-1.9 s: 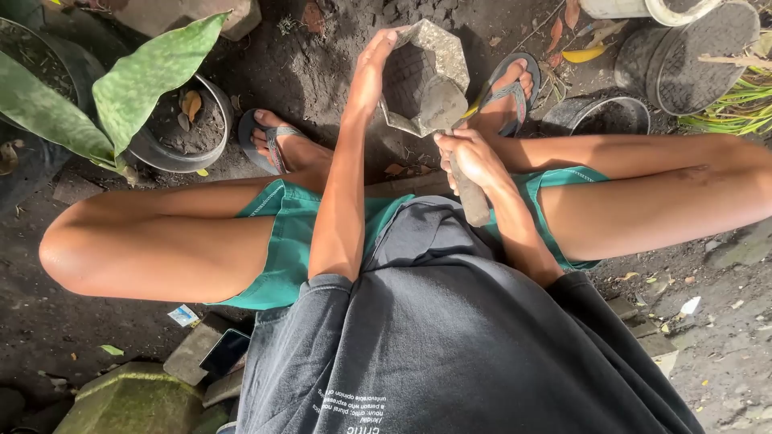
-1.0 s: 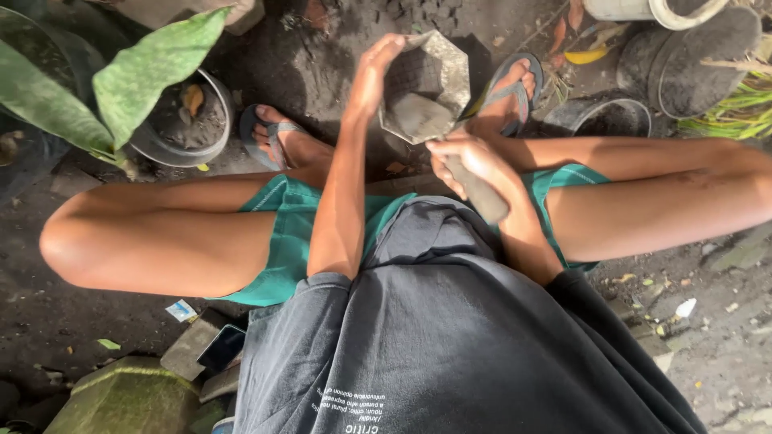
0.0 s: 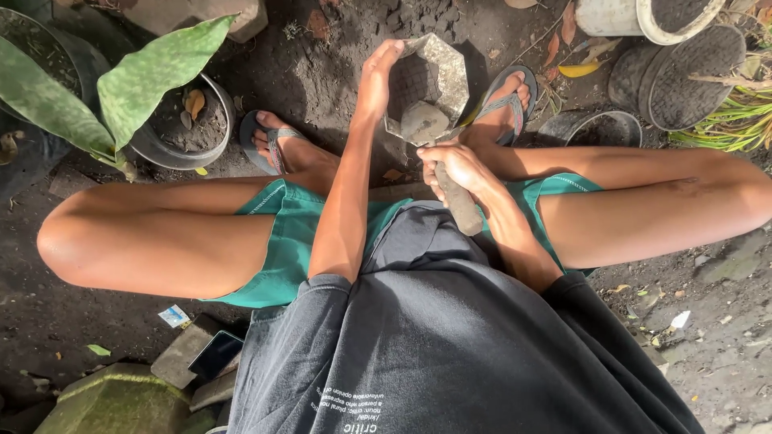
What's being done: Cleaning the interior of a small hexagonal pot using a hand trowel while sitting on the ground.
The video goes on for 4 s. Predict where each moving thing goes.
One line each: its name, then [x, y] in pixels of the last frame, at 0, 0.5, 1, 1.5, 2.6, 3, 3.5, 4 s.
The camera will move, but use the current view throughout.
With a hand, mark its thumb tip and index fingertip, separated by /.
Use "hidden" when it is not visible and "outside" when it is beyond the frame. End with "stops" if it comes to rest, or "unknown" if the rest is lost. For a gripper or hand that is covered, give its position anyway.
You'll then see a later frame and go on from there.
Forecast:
small white polygonal pot: [426, 89] [420, 100] [426, 88] [421, 94] [406, 81] [391, 74] [320, 54] [228, 8]
hand trowel: [437, 158] [448, 160] [450, 154] [442, 158] [506, 127] [496, 99] [450, 85] [363, 80]
left hand: [396, 47]/[413, 49] [399, 56]/[419, 53] [406, 51]/[408, 42] [405, 54]/[409, 46] [382, 48]/[386, 38] [352, 73]/[352, 55] [309, 90]/[310, 97] [236, 29]/[229, 61]
right hand: [421, 152]/[434, 168] [439, 154]/[453, 169] [439, 151]/[442, 161] [433, 155]/[447, 167] [505, 125]/[509, 136] [488, 95]/[483, 90] [441, 105]/[452, 88] [332, 35]/[331, 38]

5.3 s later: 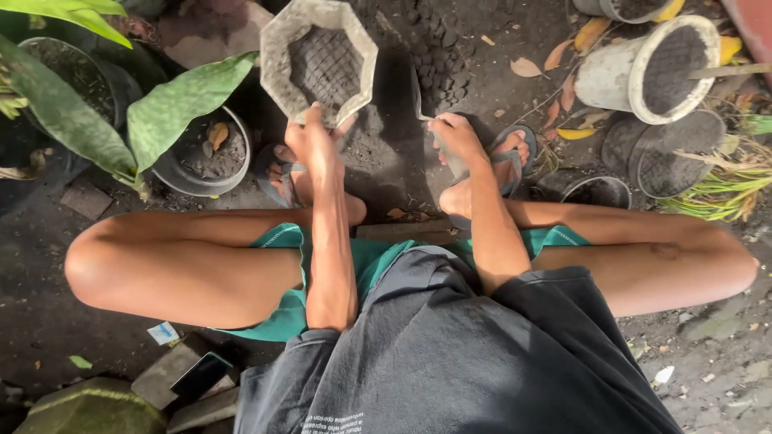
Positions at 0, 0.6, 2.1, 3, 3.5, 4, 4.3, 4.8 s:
small white polygonal pot: [318, 61] [357, 65] [365, 48] stops
hand trowel: [425, 118] [442, 107] [493, 43] [583, 100] [600, 106] [592, 109] [562, 130] [545, 124]
handful of dark soil clumps: [444, 66] [444, 66] [444, 66] [449, 100] [387, 53] [373, 51] [367, 50] [367, 50]
left hand: [312, 98]/[308, 103] [341, 94]/[333, 105] [450, 84]/[413, 52] [467, 106]/[454, 82] [390, 53]/[388, 24] [381, 61]/[387, 13] [384, 60]/[391, 35] [417, 88]/[421, 77]
right hand: [429, 124]/[433, 122] [442, 103]/[440, 114] [509, 64]/[520, 84] [579, 104]/[565, 133] [587, 117]/[574, 140] [582, 118]/[567, 139] [549, 137]/[548, 146] [488, 74]/[488, 76]

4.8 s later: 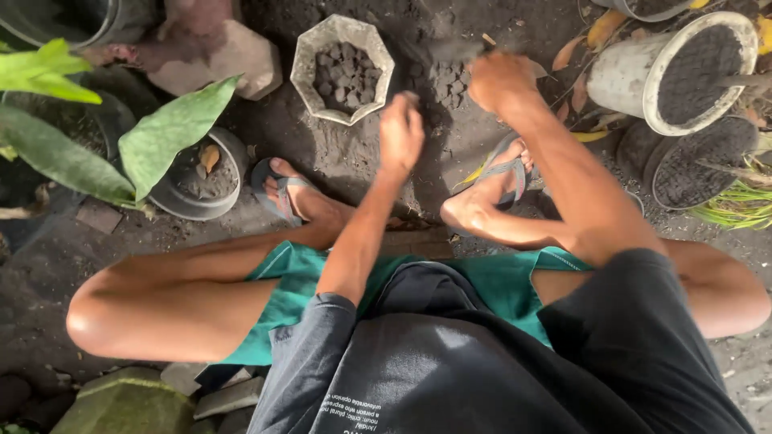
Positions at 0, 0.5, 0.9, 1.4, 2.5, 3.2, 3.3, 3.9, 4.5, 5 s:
hand trowel: [548, 162] [533, 152] [538, 152] [539, 143] [483, 172] [528, 170] [524, 170] [527, 188] stops
left hand: [410, 114]/[415, 101] [450, 69]/[432, 33] [451, 143]/[444, 132] [427, 106]/[420, 105] [435, 149]/[411, 98] [447, 161]/[439, 116] [452, 162]/[443, 126] [426, 135]/[415, 131] [352, 104]/[347, 93] [363, 118]/[369, 101]
right hand: [490, 90]/[490, 90] [538, 155]/[525, 160] [544, 145]/[523, 161] [544, 148]/[518, 163] [480, 172]/[481, 183] [527, 172]/[506, 192] [522, 170]/[507, 190] [522, 188]/[508, 200] [534, 197]/[516, 202] [528, 192]/[514, 200]

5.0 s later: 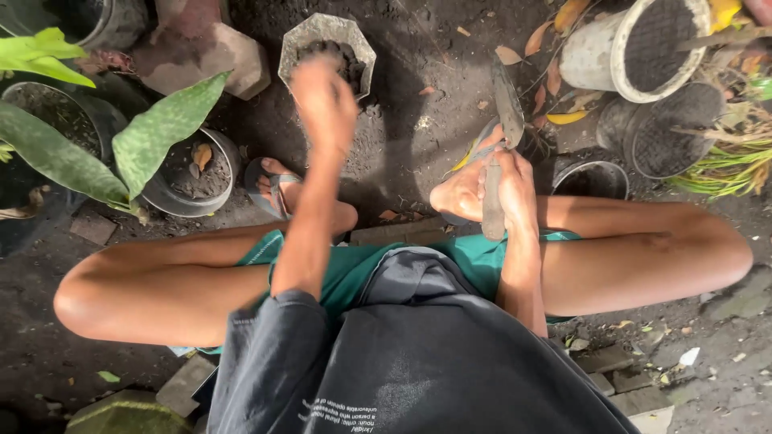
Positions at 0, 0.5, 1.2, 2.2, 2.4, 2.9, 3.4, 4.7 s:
hand trowel: [504, 145] [469, 135] [431, 133] [456, 147] [458, 144] [464, 132] [475, 124] [487, 102]
left hand: [336, 83]/[340, 62] [400, 124]/[383, 87] [366, 125]/[333, 117] [412, 82]/[387, 50] [409, 93]/[383, 75] [435, 119]/[425, 93] [405, 99]/[398, 94] [413, 46]/[404, 6]
right hand: [501, 152]/[488, 161] [456, 142]/[458, 154] [424, 144]/[428, 141] [452, 164]/[457, 156] [455, 161]/[452, 157] [461, 144]/[457, 140] [467, 138]/[462, 133] [477, 116]/[474, 111]

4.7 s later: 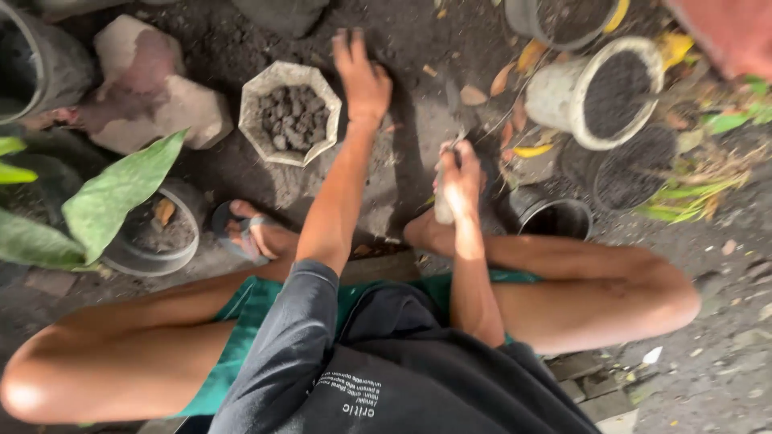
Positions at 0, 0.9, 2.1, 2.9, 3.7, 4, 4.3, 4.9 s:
small white polygonal pot: [289, 113] [289, 113] [292, 112] [345, 122] [374, 101] stops
hand trowel: [454, 139] [437, 137] [437, 150] [438, 152] [434, 132] [441, 119] [437, 115] [441, 124]
handful of dark soil clumps: [293, 118] [293, 118] [296, 119] [342, 125] [377, 102] stops
left hand: [374, 72]/[360, 34] [394, 126]/[399, 124] [292, 144]/[258, 150] [336, 165]/[305, 139] [273, 87]/[256, 62] [257, 73]/[246, 50] [294, 71]/[282, 48] [306, 90]/[286, 75]
right hand: [445, 154]/[442, 148] [432, 141]/[429, 146] [428, 171]/[423, 164] [422, 155]/[423, 157] [421, 137]/[417, 136] [427, 122]/[424, 119] [427, 118]/[423, 115] [430, 130]/[428, 127]

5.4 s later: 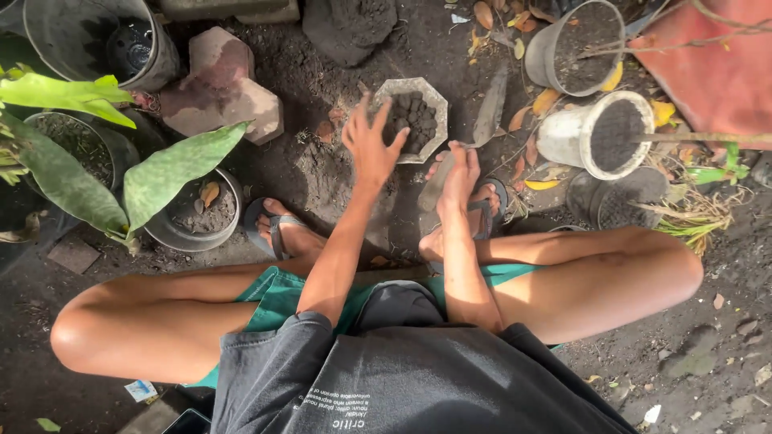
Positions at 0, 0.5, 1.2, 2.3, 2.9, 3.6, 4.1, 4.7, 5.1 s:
small white polygonal pot: [408, 119] [415, 116] [403, 141] [388, 161] [390, 151] [397, 156] stops
hand trowel: [473, 142] [469, 130] [454, 142] [421, 202] [436, 188] [434, 178] [437, 183] [438, 171] [431, 167]
handful of dark soil clumps: [413, 122] [413, 117] [385, 158] stops
left hand: [404, 126]/[389, 100] [386, 136]/[381, 126] [368, 142]/[358, 150] [369, 121]/[372, 120] [373, 99]/[396, 107] [396, 116]/[401, 112] [387, 114]/[390, 110] [386, 117]/[396, 118] [390, 120]/[401, 124]
right hand: [456, 142]/[454, 148] [445, 129]/[456, 131] [435, 159]/[439, 156] [419, 228]/[424, 214] [429, 223]/[436, 206] [437, 213]/[441, 184] [442, 218]/[441, 192] [447, 208]/[445, 183] [438, 203]/[436, 177]

